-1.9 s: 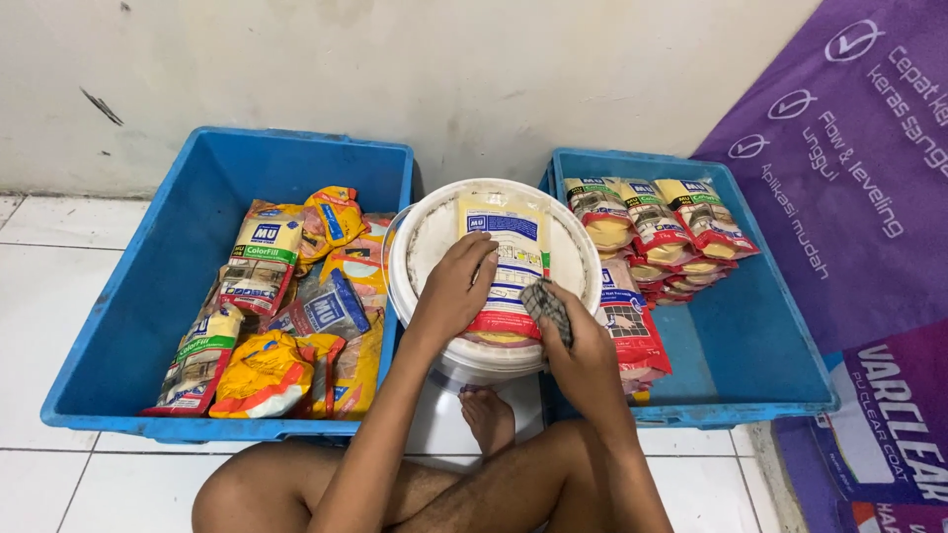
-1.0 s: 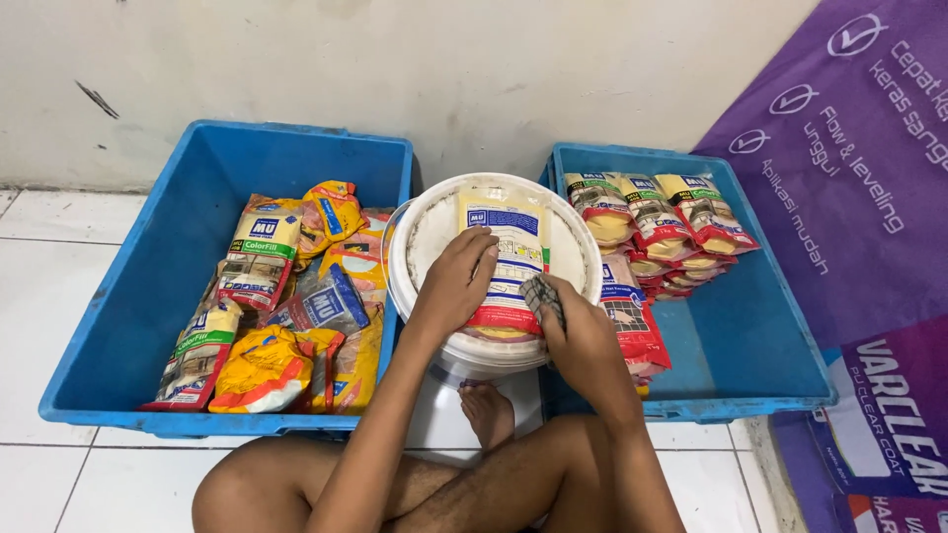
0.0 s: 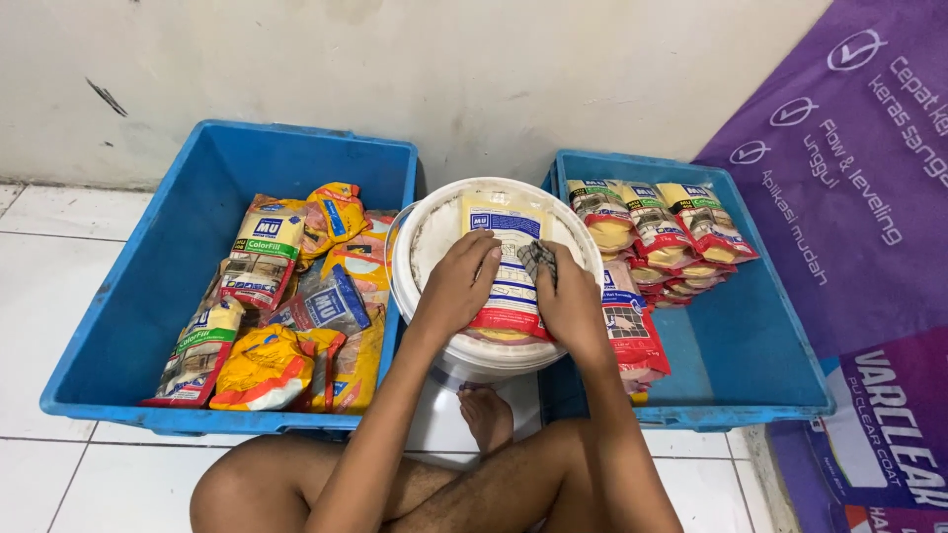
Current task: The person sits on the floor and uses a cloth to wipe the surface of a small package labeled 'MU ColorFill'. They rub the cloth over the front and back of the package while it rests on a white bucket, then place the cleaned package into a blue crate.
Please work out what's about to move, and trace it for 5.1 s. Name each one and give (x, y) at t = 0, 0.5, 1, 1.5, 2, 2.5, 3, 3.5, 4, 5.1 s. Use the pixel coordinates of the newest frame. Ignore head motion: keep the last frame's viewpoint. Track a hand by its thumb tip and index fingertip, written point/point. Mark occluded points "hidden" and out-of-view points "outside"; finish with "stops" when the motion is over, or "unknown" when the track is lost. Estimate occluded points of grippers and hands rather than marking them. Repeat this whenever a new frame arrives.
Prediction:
grey checked cloth: (536, 259) (519, 332) (507, 239) (502, 311) (505, 250) (512, 256) (512, 218) (497, 206) (488, 207) (504, 199)
left hand: (495, 251)/(503, 246) (494, 249)/(498, 237) (485, 244)/(492, 220) (488, 245)/(492, 221) (498, 258)/(500, 222) (488, 257)/(505, 222) (492, 258)/(494, 244) stops
right hand: (539, 270)/(536, 244) (529, 344)/(524, 310) (509, 253)/(511, 218) (495, 317)/(485, 294) (501, 257)/(498, 232) (514, 254)/(504, 236) (511, 231)/(518, 224) (502, 208)/(495, 196) (501, 203)/(483, 189) (508, 205)/(494, 193)

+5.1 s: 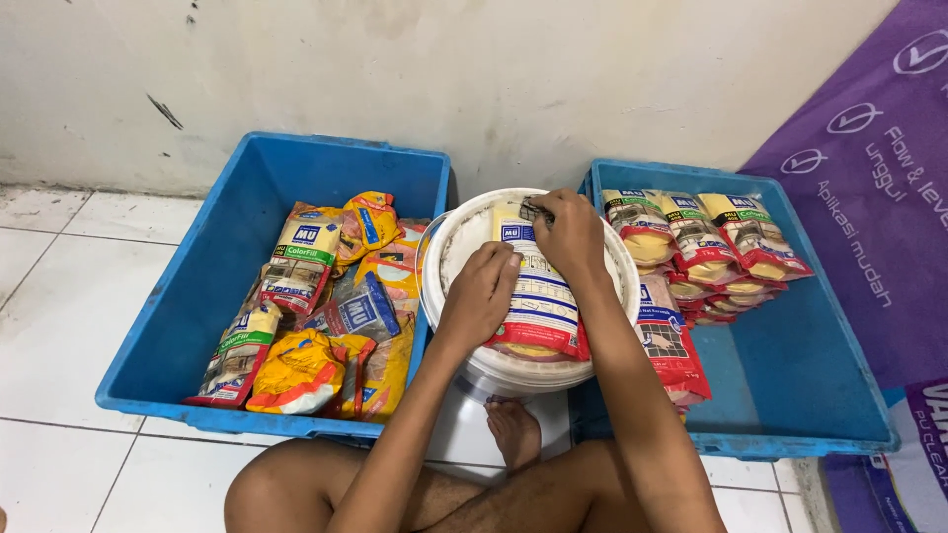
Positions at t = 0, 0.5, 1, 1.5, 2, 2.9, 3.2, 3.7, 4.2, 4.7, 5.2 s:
grey checked cloth: (536, 212) (524, 225) (544, 220) (549, 216) (545, 214) (512, 216) (518, 224) (513, 223) (527, 252) (539, 222) (545, 243)
left hand: (513, 258)/(525, 262) (520, 267)/(525, 261) (518, 266)/(525, 258) (516, 265)/(525, 260) (515, 265)/(525, 261) (516, 264)/(524, 263) (516, 264)/(525, 264) (516, 261)/(512, 256) (528, 262)/(520, 236) stops
right hand: (540, 218)/(527, 205) (525, 231)/(511, 212) (549, 226)/(538, 219) (563, 217)/(553, 200) (557, 218)/(545, 204) (507, 223)/(496, 206) (508, 227)/(507, 223) (514, 225)/(505, 215) (528, 256)/(512, 240) (538, 231)/(531, 208) (544, 247)/(530, 225)

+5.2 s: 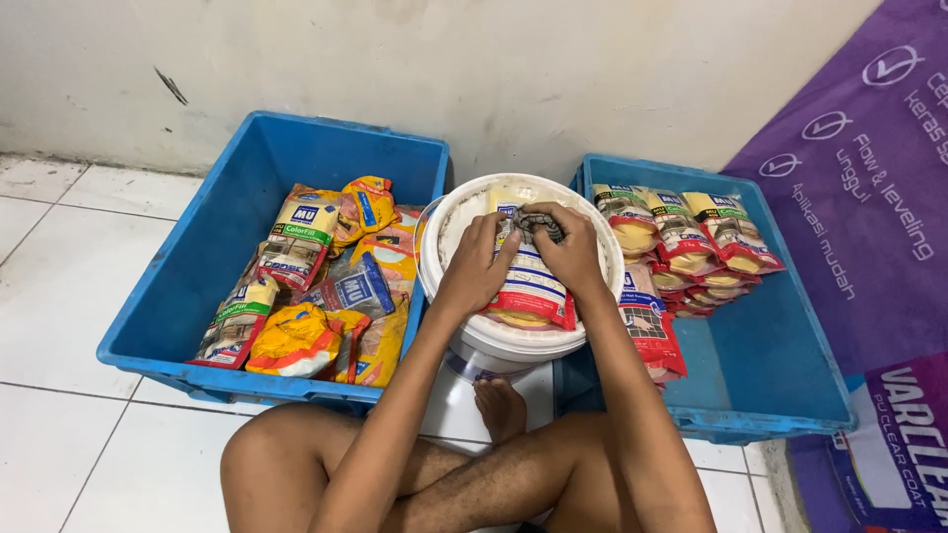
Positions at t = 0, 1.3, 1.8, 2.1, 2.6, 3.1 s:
grey checked cloth: (538, 225) (591, 237) stops
cream and red MU ColorFill package: (529, 259) (527, 263) (533, 251) (554, 239) (593, 239) (726, 308)
left hand: (516, 234)/(508, 218) (512, 252)/(505, 224) (505, 226)/(488, 213) (510, 190)/(510, 180) (584, 253)/(551, 234) (714, 307)/(695, 290)
right hand: (537, 229)/(524, 208) (543, 252)/(557, 240) (527, 263)/(545, 237) (516, 309)/(562, 246) (609, 307)/(624, 294) (770, 352)/(782, 326)

